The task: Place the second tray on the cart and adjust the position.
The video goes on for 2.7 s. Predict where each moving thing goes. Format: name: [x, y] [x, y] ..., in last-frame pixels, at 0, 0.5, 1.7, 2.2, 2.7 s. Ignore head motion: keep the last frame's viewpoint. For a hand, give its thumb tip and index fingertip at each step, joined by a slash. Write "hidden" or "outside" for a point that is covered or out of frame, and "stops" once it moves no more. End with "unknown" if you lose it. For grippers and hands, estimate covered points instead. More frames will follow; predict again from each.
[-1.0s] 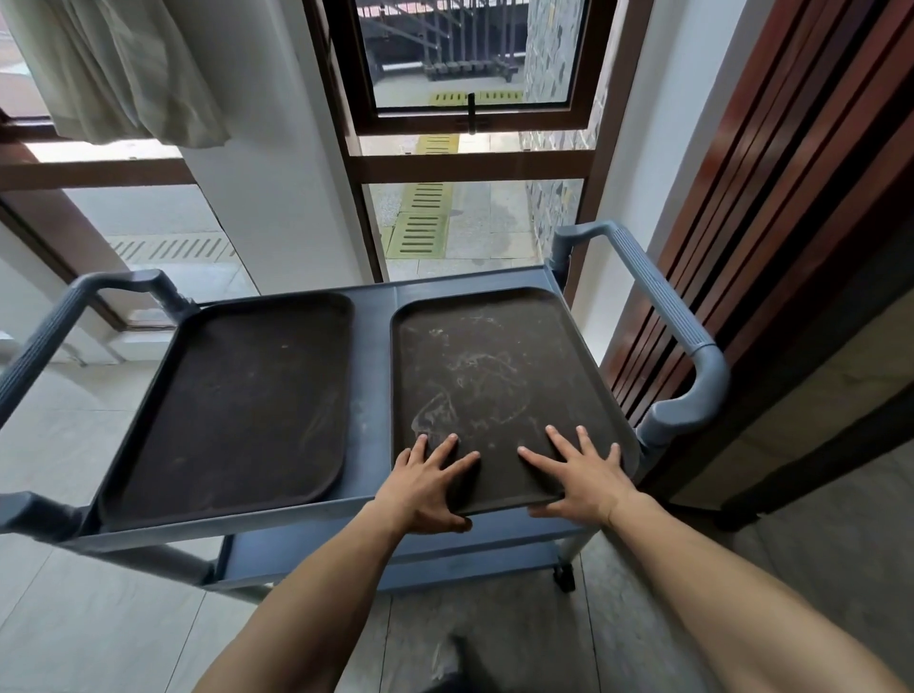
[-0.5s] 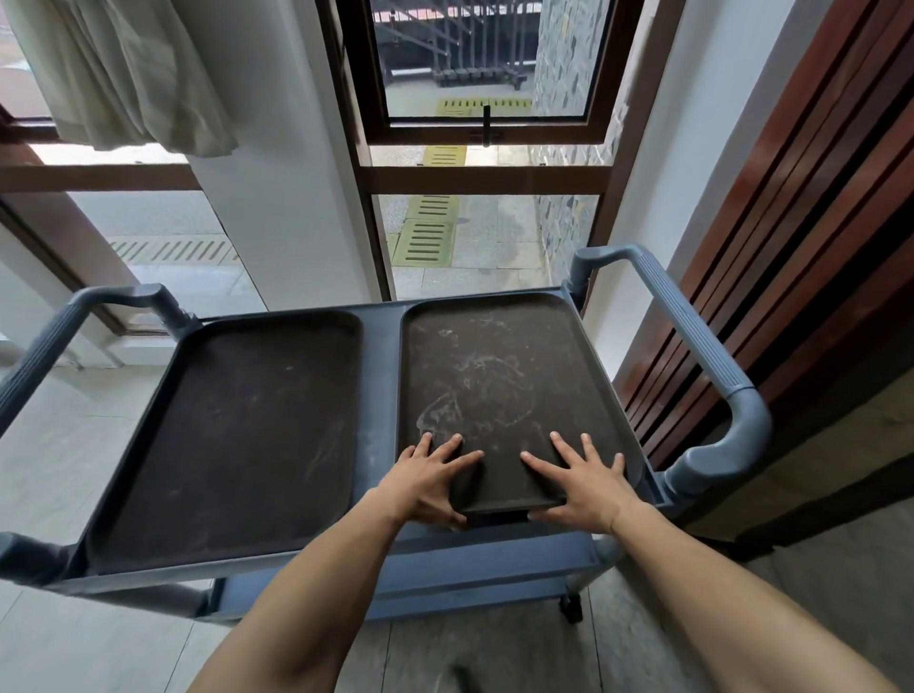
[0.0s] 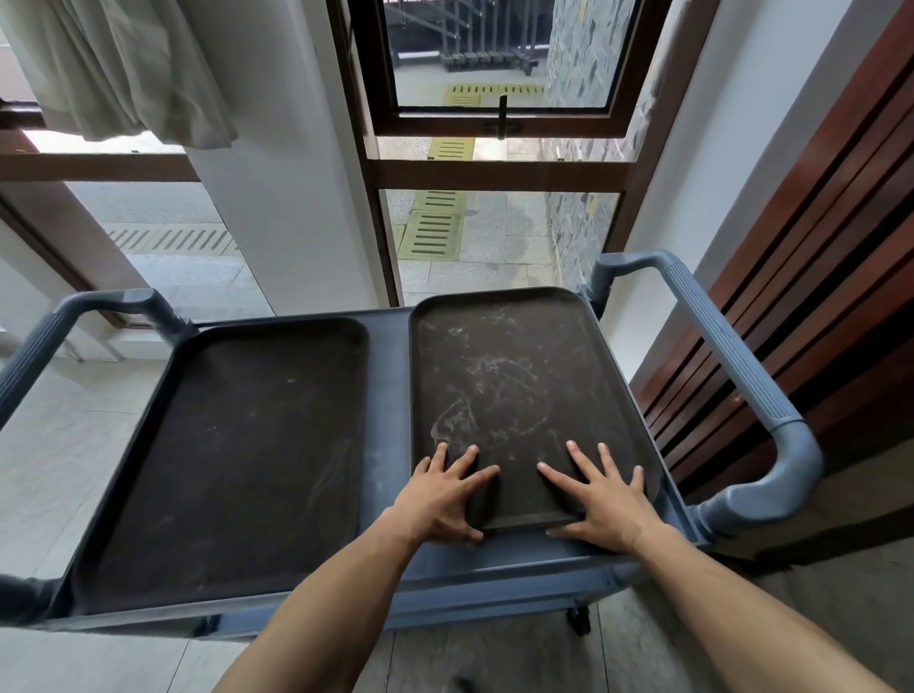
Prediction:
scuffed dark brown tray: [520, 400] [524, 398] [538, 416] [539, 428] [539, 428]
left hand: [480, 538]/[495, 462] [491, 534]/[500, 478] [489, 573]/[507, 507] [488, 595]/[504, 522] [509, 630]/[491, 539]
right hand: [548, 533]/[542, 461] [554, 530]/[549, 464] [579, 564]/[550, 507] [583, 580]/[554, 521] [578, 595]/[565, 525]

